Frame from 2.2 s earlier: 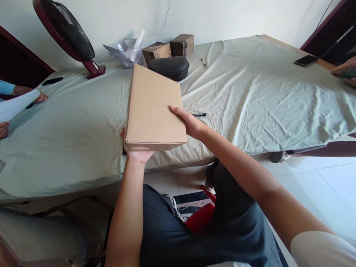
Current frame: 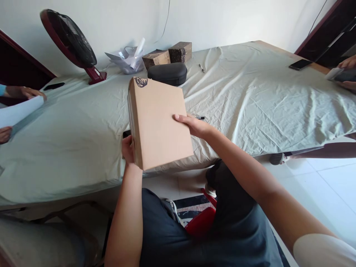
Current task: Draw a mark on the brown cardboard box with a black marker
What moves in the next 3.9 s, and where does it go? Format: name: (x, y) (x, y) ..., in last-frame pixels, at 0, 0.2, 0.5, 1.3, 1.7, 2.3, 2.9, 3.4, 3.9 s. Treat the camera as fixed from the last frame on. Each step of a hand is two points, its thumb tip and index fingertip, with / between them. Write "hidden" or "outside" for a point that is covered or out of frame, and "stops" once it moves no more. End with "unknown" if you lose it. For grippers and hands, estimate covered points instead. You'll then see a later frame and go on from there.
brown cardboard box: (160, 123) (160, 125) (155, 116) (157, 120) (156, 119) (164, 122) (167, 122) (146, 124) (146, 125)
black marker: (200, 118) (200, 118) (200, 118) (200, 118) (200, 118) hidden hidden (190, 118) (187, 117)
left hand: (129, 134)/(143, 132) (144, 132)/(145, 129) (134, 134)/(143, 129) (146, 136)/(145, 133) (145, 135)/(145, 132) (147, 143)/(142, 119) (158, 143)/(136, 116) (143, 139)/(117, 120) (159, 148)/(124, 118)
right hand: (173, 117)/(160, 115) (176, 132)/(164, 103) (170, 138)/(173, 92) (170, 137)/(171, 93) (169, 137)/(171, 93) (177, 116)/(168, 100) (181, 101)/(170, 108) (189, 121)/(184, 118) (187, 116)/(186, 118)

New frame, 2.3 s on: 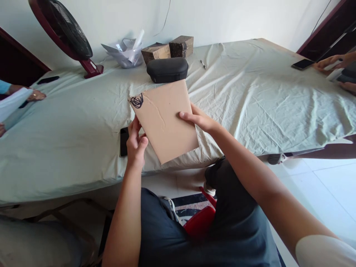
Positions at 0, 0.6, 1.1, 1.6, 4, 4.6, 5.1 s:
brown cardboard box: (165, 120) (167, 120) (145, 121) (145, 123) (150, 125) stops
black marker: hidden hidden (190, 116) (188, 114) (180, 113) (180, 114) (199, 92)
black marker cap: hidden hidden (183, 117) (183, 112) hidden hidden (191, 117)
left hand: (146, 142)/(140, 116) (157, 142)/(135, 112) (142, 137)/(114, 116) (158, 146)/(121, 114) (161, 144)/(126, 114) (155, 141)/(125, 116) (154, 142)/(122, 116)
right hand: (178, 114)/(168, 97) (182, 98)/(170, 105) (189, 119)/(185, 115) (187, 114)/(187, 116) (181, 121)/(162, 110) (178, 118)/(164, 111) (190, 89)/(187, 85)

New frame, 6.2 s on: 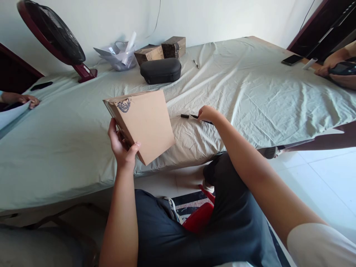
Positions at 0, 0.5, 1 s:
black marker: (200, 119) (192, 118) (186, 109)
black marker cap: (185, 116) (183, 116) (181, 106)
right hand: (200, 121)/(198, 119) (192, 121)/(190, 118) (183, 108)/(182, 110)

